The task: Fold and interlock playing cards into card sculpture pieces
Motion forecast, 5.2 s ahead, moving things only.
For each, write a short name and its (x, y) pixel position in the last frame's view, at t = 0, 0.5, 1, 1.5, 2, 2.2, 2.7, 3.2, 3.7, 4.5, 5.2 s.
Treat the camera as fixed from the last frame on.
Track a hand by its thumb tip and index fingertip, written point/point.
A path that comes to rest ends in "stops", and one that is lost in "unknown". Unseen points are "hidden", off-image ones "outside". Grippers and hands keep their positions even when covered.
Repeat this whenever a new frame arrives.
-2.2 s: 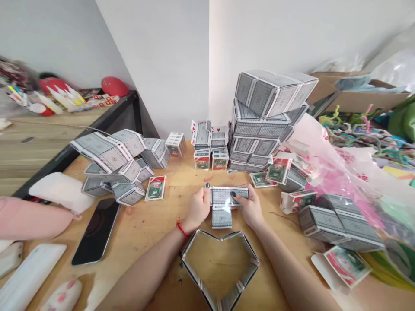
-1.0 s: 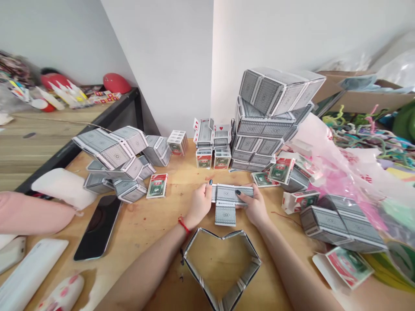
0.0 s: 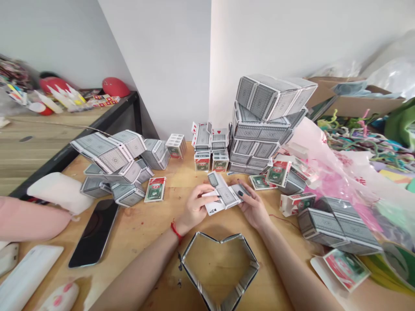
white ace of spades card: (213, 205) (209, 194) (207, 196) (207, 196) (207, 196) (207, 196) (204, 191) (206, 192) (209, 195) (211, 197) (212, 197)
left hand: (211, 202)/(219, 203) (215, 197)/(219, 190) (218, 199)/(222, 195) (222, 197)/(222, 195) (221, 198)/(221, 198) (219, 198)/(219, 201) (206, 191)/(206, 191) (208, 190)/(209, 190) (212, 194)/(213, 192) (213, 192)/(214, 195) (217, 193)/(217, 196)
right hand: (243, 193)/(241, 184) (239, 194)/(241, 189) (236, 201)/(233, 195) (232, 199)/(231, 194) (231, 198)/(232, 194) (231, 198)/(231, 194) (237, 195)/(236, 192) stops

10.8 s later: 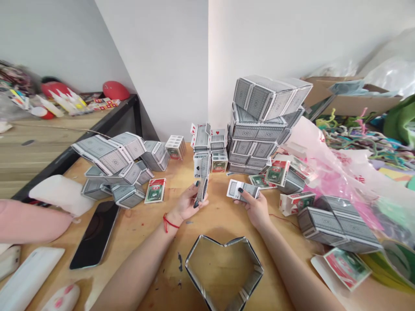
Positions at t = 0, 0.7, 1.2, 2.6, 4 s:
interlocked grey playing card piece with flap: (203, 179) (223, 186) (231, 193) stops
white ace of spades card: (198, 171) (209, 193) (219, 201) stops
left hand: (201, 188)/(200, 193) (211, 188)/(213, 191) (219, 196)/(219, 204) (219, 196)/(219, 204) (216, 197)/(218, 199)
right hand: (241, 191)/(243, 189) (240, 196)/(250, 181) (231, 194)/(230, 195) (229, 195)/(230, 197) (237, 194)/(228, 189)

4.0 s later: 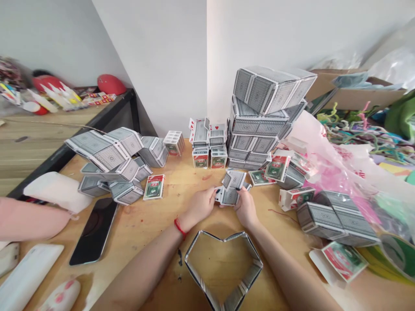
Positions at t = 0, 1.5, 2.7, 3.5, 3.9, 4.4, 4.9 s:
interlocked grey playing card piece with flap: (231, 187) (230, 186) (223, 184) (224, 185) (224, 187) (225, 188) (229, 191)
white ace of spades card: (219, 194) (216, 193) (210, 188) (210, 188) (211, 191) (212, 192) (215, 195)
left hand: (215, 193)/(217, 195) (214, 190)/(216, 195) (209, 184)/(210, 192) (210, 184)/(209, 193) (211, 186)/(209, 196) (212, 189)/(214, 196) (214, 192)/(216, 198)
right hand: (236, 190)/(227, 185) (229, 191)/(227, 187) (234, 194)/(227, 190) (232, 195)/(225, 189) (231, 196)/(229, 187) (230, 197)/(227, 191) (228, 201)/(224, 198)

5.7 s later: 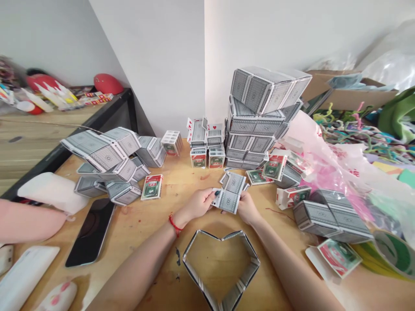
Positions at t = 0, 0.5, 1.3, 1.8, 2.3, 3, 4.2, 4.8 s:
interlocked grey playing card piece with flap: (231, 193) (232, 193) (231, 192) (223, 185) (220, 186) (223, 189) stops
white ace of spades card: (217, 198) (216, 197) (216, 196) (211, 190) (209, 190) (212, 193) stops
left hand: (217, 195)/(216, 203) (216, 194)/(214, 203) (216, 190)/(214, 201) (211, 185)/(207, 196) (209, 184)/(206, 195) (211, 187)/(210, 197) (211, 189)/(210, 197) (213, 191)/(211, 199)
right hand: (223, 201)/(219, 195) (222, 201)/(220, 194) (228, 202)/(221, 191) (231, 195)/(229, 185) (220, 207)/(224, 185) (219, 207)/(225, 188) stops

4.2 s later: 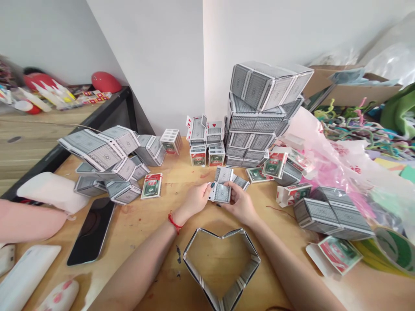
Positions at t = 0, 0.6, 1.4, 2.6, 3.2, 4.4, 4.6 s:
interlocked grey playing card piece with flap: (223, 187) (223, 188) (221, 186) (222, 186) (224, 189) (216, 209) (217, 210)
white ace of spades card: (212, 192) (212, 193) (211, 191) (206, 187) hidden hidden hidden
left hand: (211, 187)/(210, 196) (213, 189)/(211, 197) (208, 186)/(209, 195) (213, 192)/(215, 181) (219, 200)/(224, 195) (207, 196)/(204, 197) (206, 197)/(203, 200)
right hand: (219, 205)/(223, 186) (219, 206)/(222, 187) (217, 204)/(222, 185) (231, 193)/(231, 190) (236, 188)/(233, 184) (224, 192)/(225, 193) (225, 193)/(225, 194)

